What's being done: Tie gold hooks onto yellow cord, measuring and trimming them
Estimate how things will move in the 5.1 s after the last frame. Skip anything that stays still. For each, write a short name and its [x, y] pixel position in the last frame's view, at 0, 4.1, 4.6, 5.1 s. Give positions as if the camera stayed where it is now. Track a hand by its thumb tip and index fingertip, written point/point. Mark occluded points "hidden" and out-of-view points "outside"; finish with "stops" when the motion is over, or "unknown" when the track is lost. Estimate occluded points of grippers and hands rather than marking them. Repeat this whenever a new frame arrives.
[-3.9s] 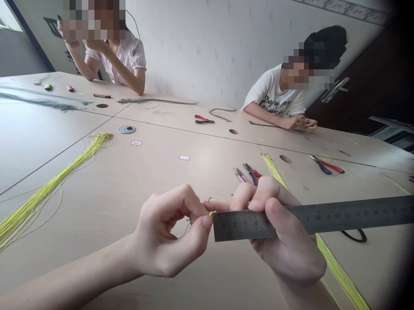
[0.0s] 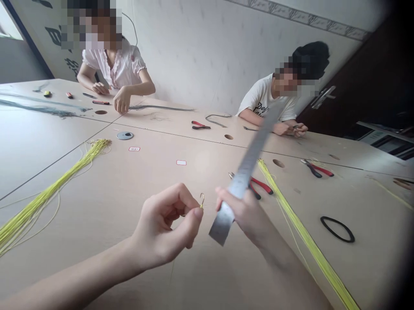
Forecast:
steel ruler: [248, 165] [196, 198] stops
left hand: [200, 208]/[190, 224] [214, 269]/[218, 260] [105, 151]/[106, 148] [107, 154]/[107, 149]
right hand: [215, 188]/[221, 211] [191, 180]/[188, 185] stops

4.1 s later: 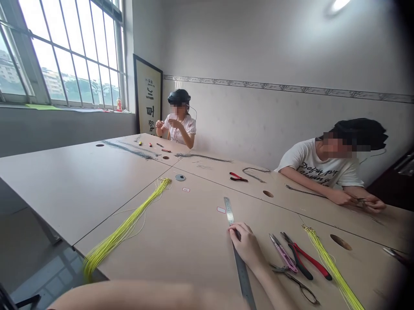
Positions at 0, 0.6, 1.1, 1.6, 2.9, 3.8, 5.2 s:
left hand: outside [170, 186]/[170, 184] [170, 188]/[170, 184] [171, 189]/[171, 186] [172, 177]/[172, 175] [171, 174]/[169, 173] [219, 156]/[214, 159]
right hand: [233, 229]/[229, 233] [232, 228]/[228, 231] [232, 227]/[227, 231] [231, 227]/[227, 231] [230, 226]/[226, 229] [230, 226]/[226, 229] [232, 222]/[231, 221]

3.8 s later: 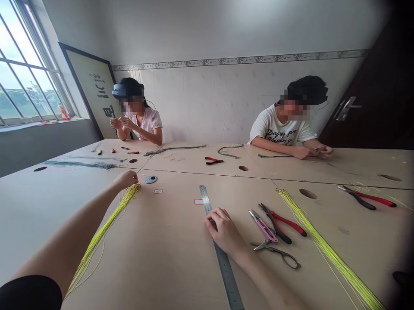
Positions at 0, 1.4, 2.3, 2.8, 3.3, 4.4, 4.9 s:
yellow cord with gold hook: hidden [166, 151] [213, 223] [215, 225] [214, 224] [227, 218] [233, 223]
left hand: [139, 181]/[137, 179] [170, 148]/[166, 152] [210, 222]/[209, 219] [210, 222]/[212, 228] [212, 227]/[212, 235] unknown
right hand: [209, 219]/[205, 224] [207, 216]/[207, 215] [213, 223]/[212, 225] [213, 222]/[216, 228] [214, 224]/[214, 226] [227, 212]/[227, 215] [225, 214]/[224, 213]

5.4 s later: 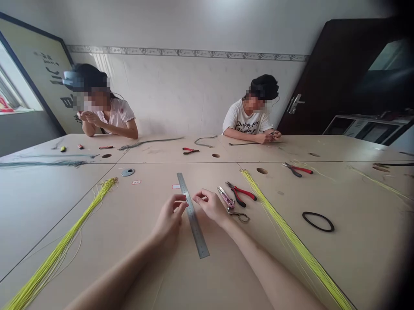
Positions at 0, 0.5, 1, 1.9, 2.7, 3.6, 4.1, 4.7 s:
yellow cord with gold hook: [193, 199] [189, 204] [189, 204] [192, 206] [194, 218] stops
left hand: [188, 202]/[188, 201] [189, 202]/[188, 211] [189, 205]/[188, 210] [191, 206]/[190, 211] [194, 222]/[195, 228] [185, 223]/[184, 229] [187, 224]/[187, 229] [189, 225]/[191, 228]
right hand: [192, 197]/[193, 200] [190, 199]/[190, 204] [190, 203]/[190, 204] [193, 204]/[192, 205] [196, 215]/[195, 219] [198, 213]/[195, 210] [194, 219]/[192, 225] [194, 221]/[192, 225]

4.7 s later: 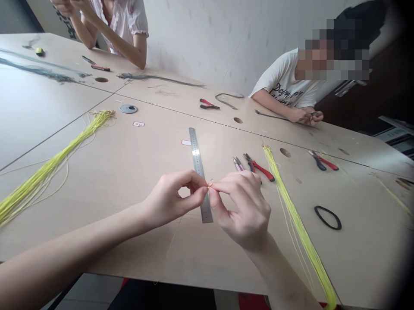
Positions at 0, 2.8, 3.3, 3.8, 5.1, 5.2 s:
yellow cord with gold hook: [210, 185] [179, 164] [177, 161] [191, 167] [198, 186] [199, 186]
left hand: [203, 190]/[205, 195] [182, 160]/[174, 177] [181, 158]/[179, 169] [196, 167]/[189, 177] [193, 190]/[193, 196] [193, 191]/[194, 196]

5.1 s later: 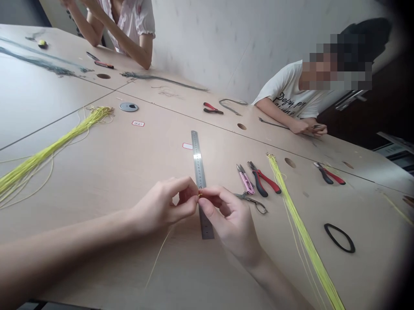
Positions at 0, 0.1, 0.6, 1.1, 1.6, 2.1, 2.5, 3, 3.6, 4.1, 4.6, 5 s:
yellow cord with gold hook: [199, 195] [200, 196] [202, 204] [201, 198] [203, 196] [199, 190] [202, 197] [203, 201] [201, 200] [202, 184] [203, 171] [193, 179]
red and black pliers: [262, 180] [262, 180] [262, 180] [262, 180] [258, 174] [233, 189] [221, 203] [218, 202] [217, 203] [213, 202] [217, 188] [209, 193]
left hand: [193, 199]/[193, 207] [193, 201]/[195, 207] [196, 208]/[197, 217] [195, 201]/[191, 209] [197, 200]/[193, 208] [197, 191]/[192, 201] [198, 199]/[193, 207] [197, 203]/[194, 210] [196, 202]/[193, 208] [197, 254]/[196, 273] [194, 183]/[186, 192] [201, 178]/[195, 191]
right hand: [200, 198]/[194, 194] [201, 199]/[196, 196] [208, 203]/[202, 212] [256, 175]/[261, 171] [256, 180]/[259, 177] [223, 199]/[222, 196] [219, 200]/[223, 206] [217, 201]/[218, 207] [217, 201]/[212, 205] [209, 207]/[205, 211] [214, 196]/[213, 202] [207, 200]/[210, 208]

